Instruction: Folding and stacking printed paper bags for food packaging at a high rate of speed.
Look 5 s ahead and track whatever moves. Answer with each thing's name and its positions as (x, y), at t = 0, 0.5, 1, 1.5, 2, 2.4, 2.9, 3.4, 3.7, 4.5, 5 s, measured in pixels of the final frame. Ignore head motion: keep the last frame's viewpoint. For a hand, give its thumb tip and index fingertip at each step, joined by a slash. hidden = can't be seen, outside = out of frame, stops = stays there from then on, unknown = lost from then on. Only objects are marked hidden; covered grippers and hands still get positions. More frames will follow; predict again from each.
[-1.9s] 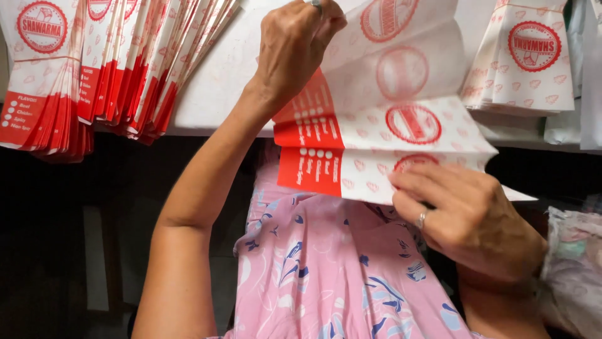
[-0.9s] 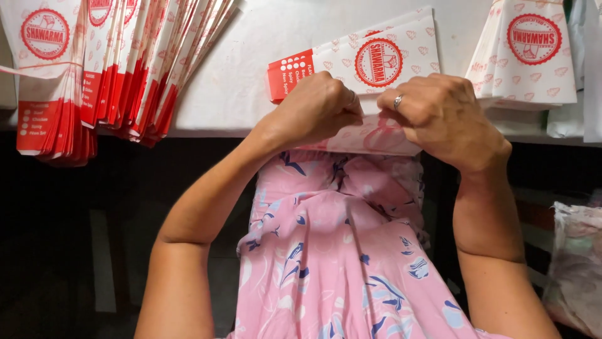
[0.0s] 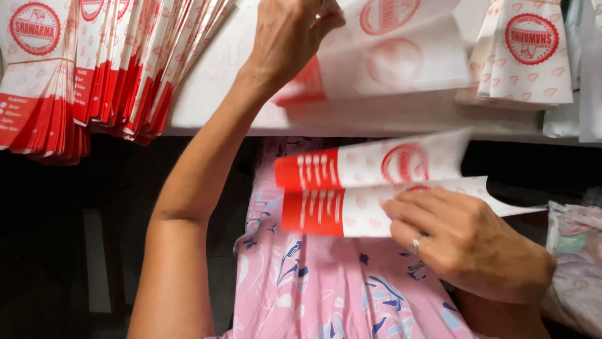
bunch of nested shawarma paper bags: (381, 188) (374, 156) (372, 144) (383, 171) (391, 34) (371, 63) (370, 56) (367, 54) (367, 54) hidden hidden
bunch of nested shawarma paper bags: hidden hidden hidden hidden hidden hidden (59, 86) (219, 50) (381, 93) (443, 224) (409, 136)
red and white shawarma paper bag: (381, 47) (367, 50) (367, 50) hidden hidden hidden hidden hidden hidden hidden hidden
red and white shawarma paper bag: hidden hidden hidden (379, 48) (374, 77) hidden hidden hidden hidden hidden hidden
red and white shawarma paper bag: hidden hidden hidden hidden hidden hidden hidden hidden hidden (398, 42) (404, 60)
left hand: (341, 22)/(334, 19) (370, 113)/(351, 111) (357, 124)/(358, 114) (332, 22)/(327, 20) (339, 85)/(331, 72) (139, 31)/(122, 37) (124, 38)/(118, 33) (196, 49)/(182, 46) (309, 89)/(301, 80) (348, 24)/(348, 19) (375, 96)/(362, 103)
right hand: (406, 239)/(401, 223) (409, 135)/(412, 132) (387, 121)/(395, 108) (408, 214)/(401, 200) (445, 50)/(430, 20) (356, 106)/(357, 68) (360, 108)/(362, 78) (388, 75)/(404, 25) (465, 86)/(538, 2) (534, 213)/(524, 193) (461, 121)/(476, 113)

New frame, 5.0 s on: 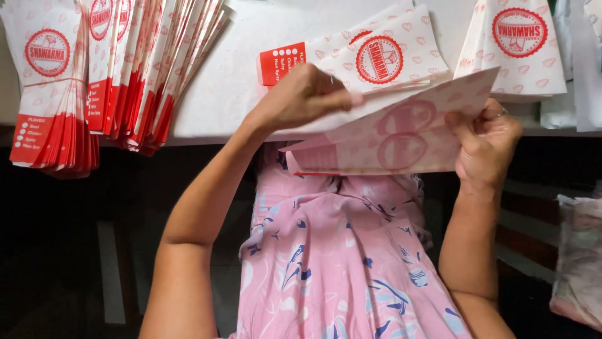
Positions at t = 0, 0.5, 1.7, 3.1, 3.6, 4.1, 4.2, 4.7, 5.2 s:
bunch of nested shawarma paper bags: (400, 137) (386, 133) (398, 133) (403, 203) (415, 224) (402, 194) (393, 173) (400, 139) (412, 195)
red and white shawarma paper bag: hidden hidden hidden (355, 78) (355, 43) (365, 56) (367, 53) (360, 55) hidden
left hand: (358, 100)/(348, 107) (350, 129)/(342, 121) (352, 127)/(350, 118) (324, 48)/(320, 44) (350, 103)/(331, 22) (332, 91)/(372, 25) (337, 101)/(370, 20) (348, 143)/(351, 130) (330, 54)/(331, 49)
right hand: (451, 119)/(465, 111) (434, 130)/(486, 108) (438, 134)/(490, 99) (492, 201)/(487, 206) (492, 233)/(481, 207) (496, 188)/(471, 179) (468, 173)/(471, 163) (438, 151)/(470, 124) (469, 177)/(481, 181)

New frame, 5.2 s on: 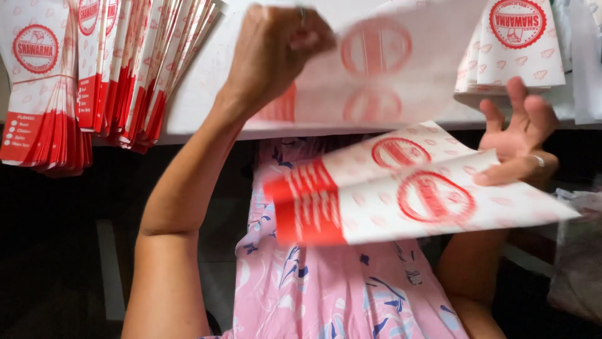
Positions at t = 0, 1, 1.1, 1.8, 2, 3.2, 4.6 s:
bunch of nested shawarma paper bags: (414, 190) (402, 139) (402, 136) (405, 184) (420, 198) (397, 126) (402, 127)
red and white shawarma paper bag: (367, 71) (355, 57) (355, 57) hidden hidden hidden hidden
red and white shawarma paper bag: hidden hidden hidden (368, 62) (360, 47) (358, 47) hidden
left hand: (329, 48)/(330, 43) (358, 141)/(360, 127) (359, 143)/(357, 131) (330, 36)/(328, 31) (338, 27)/(336, 26) (353, 117)/(351, 111) (353, 130)/(350, 123)
right hand: (472, 171)/(483, 175) (444, 145)/(497, 103) (447, 143)/(498, 111) (477, 173)/(484, 181) (508, 195)/(479, 177) (445, 163)/(485, 124) (445, 146)/(471, 125)

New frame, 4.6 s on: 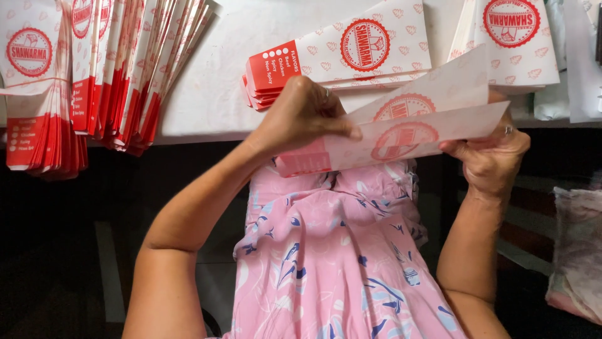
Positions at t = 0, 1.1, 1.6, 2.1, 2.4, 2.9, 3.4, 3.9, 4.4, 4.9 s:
bunch of nested shawarma paper bags: (400, 127) (387, 118) (351, 74) (347, 64) (343, 58) (343, 58) (343, 58) (343, 58) hidden hidden
bunch of nested shawarma paper bags: hidden hidden hidden hidden hidden (46, 92) (278, 54) (367, 109) (377, 174) (389, 173)
red and white shawarma paper bag: hidden hidden hidden hidden hidden hidden hidden hidden (361, 81) (356, 40)
left hand: (351, 130)/(348, 123) (332, 113)/(328, 115) (338, 107)/(320, 66) (303, 93)/(319, 33) (220, 25)/(200, 5) (106, 32)/(112, 52) (224, 78)/(216, 74) (315, 105)/(313, 104) (312, 65)/(309, 61) (333, 63)/(328, 61)
right hand: (442, 146)/(469, 124) (457, 96)/(463, 90) (463, 62)/(413, 45) (391, 98)/(357, 29) (344, 95)/(340, 47) (351, 96)/(343, 36) (418, 69)/outside (425, 106)/(470, 75) (454, 159)/(446, 165) (451, 157)/(450, 147)

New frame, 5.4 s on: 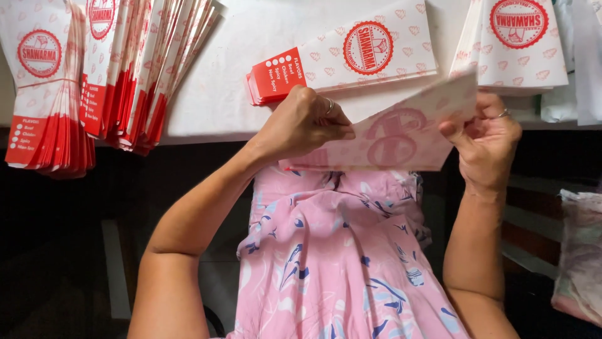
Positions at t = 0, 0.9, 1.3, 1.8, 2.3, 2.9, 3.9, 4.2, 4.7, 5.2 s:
bunch of nested shawarma paper bags: (390, 134) (418, 205) (396, 155) (400, 142) (394, 131) (406, 173) (396, 160) (424, 204) (405, 139) (400, 130)
red and white shawarma paper bag: hidden hidden hidden hidden hidden hidden (391, 88) (361, 39) (352, 48) (352, 48)
left hand: (348, 135)/(351, 125) (321, 27)/(316, 20) (350, 86)/(334, 80) (351, 138)/(354, 131) (342, 127)/(343, 116) (340, 65)/(330, 65) (337, 86)/(332, 82) (321, 25)/(316, 23) (354, 135)/(351, 126) (352, 140)/(349, 130)
right hand: (443, 125)/(468, 115) (504, 182)/(485, 176) (456, 139)/(468, 134) (444, 126)/(463, 106) (434, 152)/(478, 96) (477, 156)/(474, 153) (447, 167)/(485, 146) (512, 193)/(480, 174) (452, 131)/(471, 119) (446, 140)/(491, 120)

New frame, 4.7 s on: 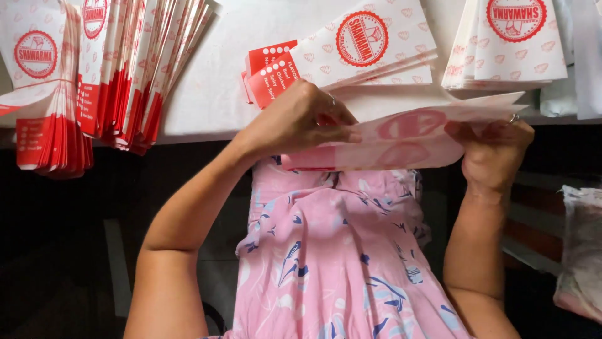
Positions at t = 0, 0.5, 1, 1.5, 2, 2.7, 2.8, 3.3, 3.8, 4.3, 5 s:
bunch of nested shawarma paper bags: (404, 137) (399, 128) (442, 190) (405, 138) (403, 128) (405, 151) (414, 185) (399, 164) (402, 131) (392, 119) (426, 187)
red and white shawarma paper bag: hidden hidden hidden hidden hidden (390, 88) (369, 69) (354, 60) (351, 59) (351, 59) hidden
left hand: (353, 134)/(350, 124) (350, 138)/(348, 128) (314, 19)/(309, 12) (353, 134)/(350, 129) (347, 138)/(348, 129) (329, 97)/(326, 92) (318, 51)/(310, 45) (333, 80)/(323, 75) (344, 133)/(347, 126) (340, 127)/(336, 115) (314, 50)/(314, 48)
right hand: (452, 128)/(471, 116) (446, 137)/(491, 116) (535, 184)/(506, 166) (456, 130)/(476, 120) (451, 138)/(504, 113) (456, 163)/(489, 151) (502, 175)/(496, 175) (459, 149)/(470, 141) (453, 128)/(500, 117) (454, 141)/(490, 113) (536, 181)/(506, 159)

